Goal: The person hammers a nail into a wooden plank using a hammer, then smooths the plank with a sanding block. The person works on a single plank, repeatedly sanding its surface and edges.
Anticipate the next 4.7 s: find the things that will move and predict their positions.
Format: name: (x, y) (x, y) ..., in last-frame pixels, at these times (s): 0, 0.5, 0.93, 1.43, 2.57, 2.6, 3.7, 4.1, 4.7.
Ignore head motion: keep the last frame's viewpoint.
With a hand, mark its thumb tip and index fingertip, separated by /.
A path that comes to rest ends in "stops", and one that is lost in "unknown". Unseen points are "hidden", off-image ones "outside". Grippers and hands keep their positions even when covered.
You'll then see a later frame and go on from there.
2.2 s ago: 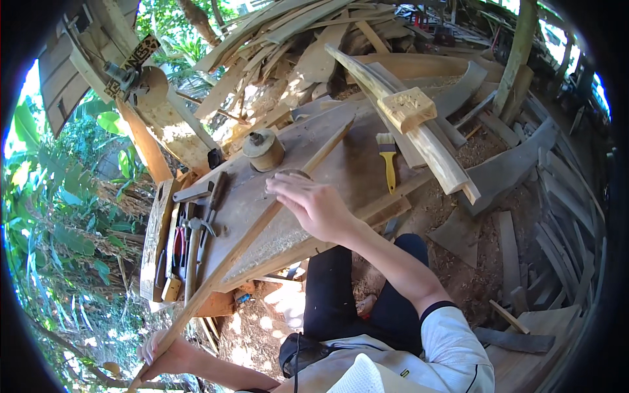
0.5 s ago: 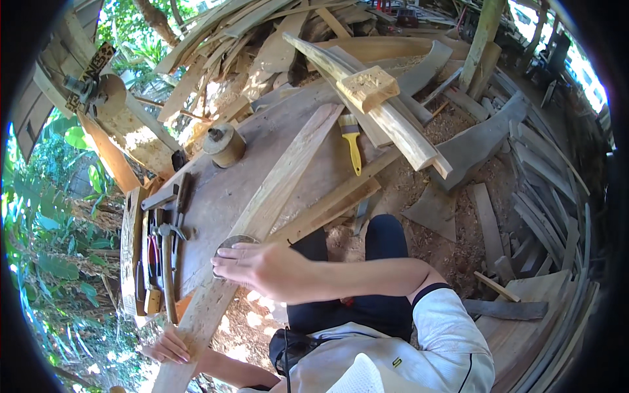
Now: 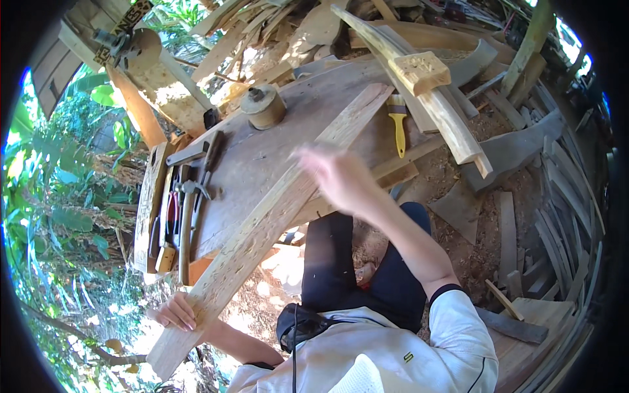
long wooden plank: (272, 214) (266, 219) (264, 210) (281, 206) (287, 200) (287, 199) (278, 213) (285, 203) (281, 206)
round sanding pad: (309, 157) (298, 179) (280, 188) (325, 160) (324, 162) (325, 162) (328, 137) (335, 140) (323, 155)
left hand: (153, 330)/(165, 323) (145, 340)/(157, 332) (145, 333)/(155, 316) (198, 301)/(209, 286) (273, 277)/(254, 249) (273, 276)/(254, 248) (270, 245)/(261, 208) (280, 238)/(262, 207) (283, 236)/(264, 207)
right hand: (302, 185)/(282, 175) (287, 215)/(273, 200) (280, 208)/(265, 194) (310, 172)/(307, 162) (309, 175)/(307, 167) (308, 174)/(306, 167) (323, 148)/(318, 140) (320, 153)/(317, 140) (309, 167)/(307, 159)

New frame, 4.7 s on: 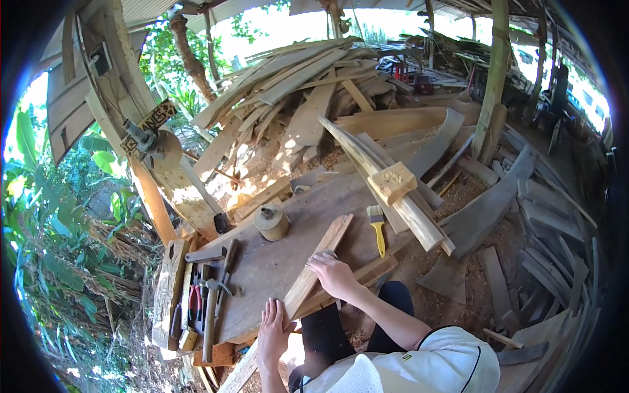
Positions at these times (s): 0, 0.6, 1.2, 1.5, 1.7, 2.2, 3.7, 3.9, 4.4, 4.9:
long wooden plank: (292, 300) (299, 296) (321, 309) (319, 306) (300, 302) (303, 306) (302, 288) (298, 294) (299, 293) (305, 291)
round sanding pad: (323, 259) (304, 268) (310, 279) (307, 269) (307, 289) (314, 270) (334, 226) (326, 236) (322, 241) (342, 217)
left hand: (295, 323)/(278, 301) (286, 298)/(286, 295) (319, 325)/(300, 317) (323, 333)/(302, 331) (311, 322)/(293, 330) (312, 324)/(293, 332) (297, 307)/(288, 311) (297, 307)/(287, 311) (297, 306)/(288, 311) (302, 304)/(293, 310)
right hand: (313, 269)/(311, 263) (301, 282)/(297, 279) (302, 287)/(296, 278) (299, 279)/(291, 270) (311, 292)/(298, 287) (314, 285)/(301, 281) (325, 248)/(320, 241) (324, 242)/(320, 239) (325, 239)/(319, 236) (333, 234)/(328, 229)

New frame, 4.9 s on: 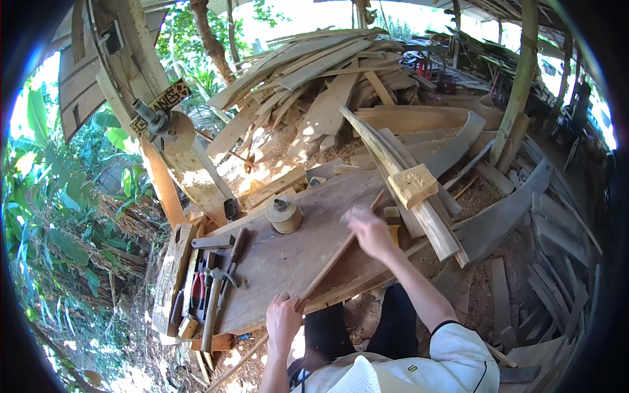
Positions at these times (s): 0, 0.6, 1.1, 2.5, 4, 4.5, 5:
long wooden plank: (311, 289) (300, 289) (297, 292) (308, 282) (296, 286) (295, 289) (292, 294)
round sanding pad: (356, 216) (337, 248) (339, 247) (358, 219) (271, 304) (287, 290) (278, 302)
left hand: (307, 302)/(297, 307) (296, 314)/(290, 302) outside/(305, 392) (304, 300)/(297, 283) (214, 357)/(213, 360) stops
right hand: (345, 233)/(340, 228) (334, 256)/(330, 249) (333, 253)/(328, 248) (345, 235)/(342, 226) (277, 310)/(266, 305) (290, 305)/(277, 297) (287, 316)/(272, 308)

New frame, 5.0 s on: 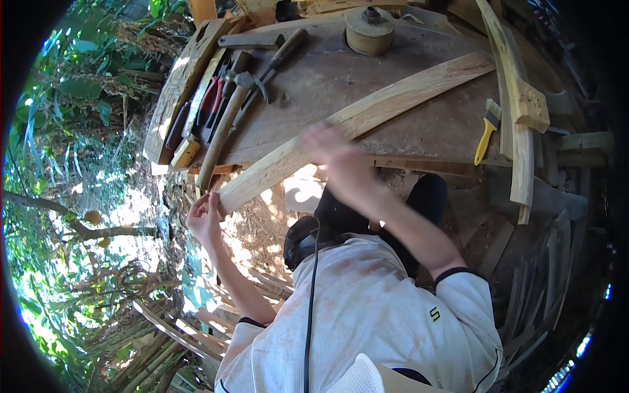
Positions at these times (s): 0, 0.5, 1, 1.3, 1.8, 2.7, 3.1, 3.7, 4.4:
long wooden plank: (334, 132) (337, 129) (335, 127) (337, 126) (345, 123) (365, 116) (341, 124) (349, 136) (352, 127)
round sanding pad: (319, 138) (292, 156) (283, 163) (368, 110) (438, 91) (423, 89) (392, 86) (368, 121) (396, 91)
left hand: (213, 193)/(210, 194) (211, 194)/(209, 195) (208, 194)/(206, 197) (213, 193)/(210, 196) (209, 197)/(203, 201) (280, 190)/(297, 166) (272, 176)/(281, 153) (312, 189)/(317, 161) (310, 184)/(318, 155)
right hand: (324, 159)/(308, 143) (303, 177)/(285, 161) (294, 174)/(279, 162) (363, 136)/(360, 113) (423, 99)/(418, 87) (411, 101)/(412, 85) (383, 100)/(382, 82) (363, 136)/(354, 118) (402, 90)/(396, 86)

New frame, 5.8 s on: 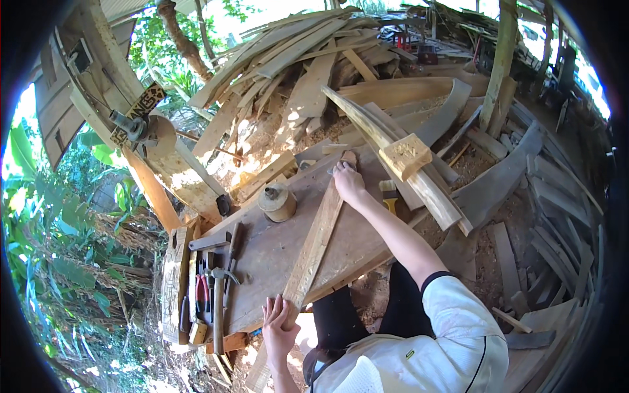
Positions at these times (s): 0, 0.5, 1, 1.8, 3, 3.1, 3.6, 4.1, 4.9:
long wooden plank: (302, 275) (285, 281) (288, 277) (289, 283) (288, 289) (289, 287) (290, 282) (283, 282) (284, 281)
round sanding pad: (343, 169) (298, 213) (287, 289) (297, 271) (274, 319) (301, 249) (298, 261) (265, 336) (262, 329)
left hand: (287, 329)/(280, 305) (285, 331)/(275, 307) (291, 326)/(268, 303) (273, 368)/(248, 362) (269, 382)/(247, 380) (268, 381)/(246, 378) (266, 382)/(243, 378) (265, 383)/(242, 378) (260, 385)/(237, 377)
right hand: (321, 186)/(322, 178) (307, 216)/(300, 208) (300, 286)/(285, 280) (301, 289)/(289, 281) (289, 327)/(277, 323) (304, 275)/(293, 268) (303, 283)/(290, 273) (281, 340)/(263, 333) (275, 335)/(260, 331)

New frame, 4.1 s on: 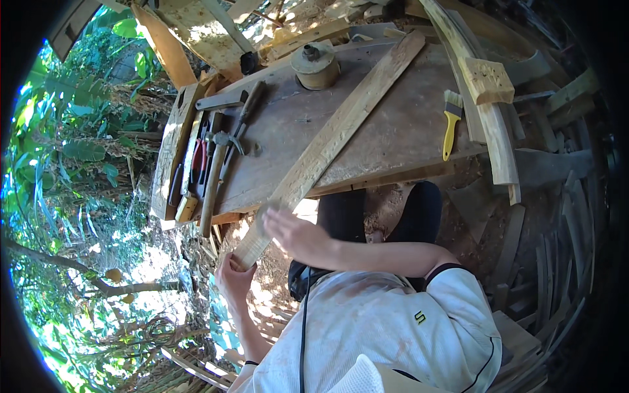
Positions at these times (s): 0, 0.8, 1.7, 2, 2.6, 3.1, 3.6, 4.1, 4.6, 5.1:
long wooden plank: (316, 157) (318, 157) (317, 162) (317, 156) (329, 151) (323, 162) (326, 156) (327, 155) (324, 163) (328, 164)
round sanding pad: (273, 217) (272, 208) (346, 113) (339, 123) (357, 114) (347, 135) (311, 175) (297, 185) (263, 252) (313, 174)
left hand: (255, 266)/(233, 254) (248, 266)/(228, 252) (266, 231)/(266, 212) (273, 212)/(268, 194) (286, 227)/(251, 198) (267, 258)/(243, 237) (273, 255)/(250, 233) (273, 256)/(251, 233) (262, 281)/(247, 271) (240, 290)/(222, 269)
right hand: (288, 228)/(271, 213) (284, 219)/(270, 210) (350, 134)/(345, 119) (339, 144)/(335, 129) (347, 137)/(343, 127) (335, 167)/(327, 154) (312, 201)/(298, 182) (303, 206)/(288, 188) (278, 260)/(263, 244) (330, 175)/(317, 165)

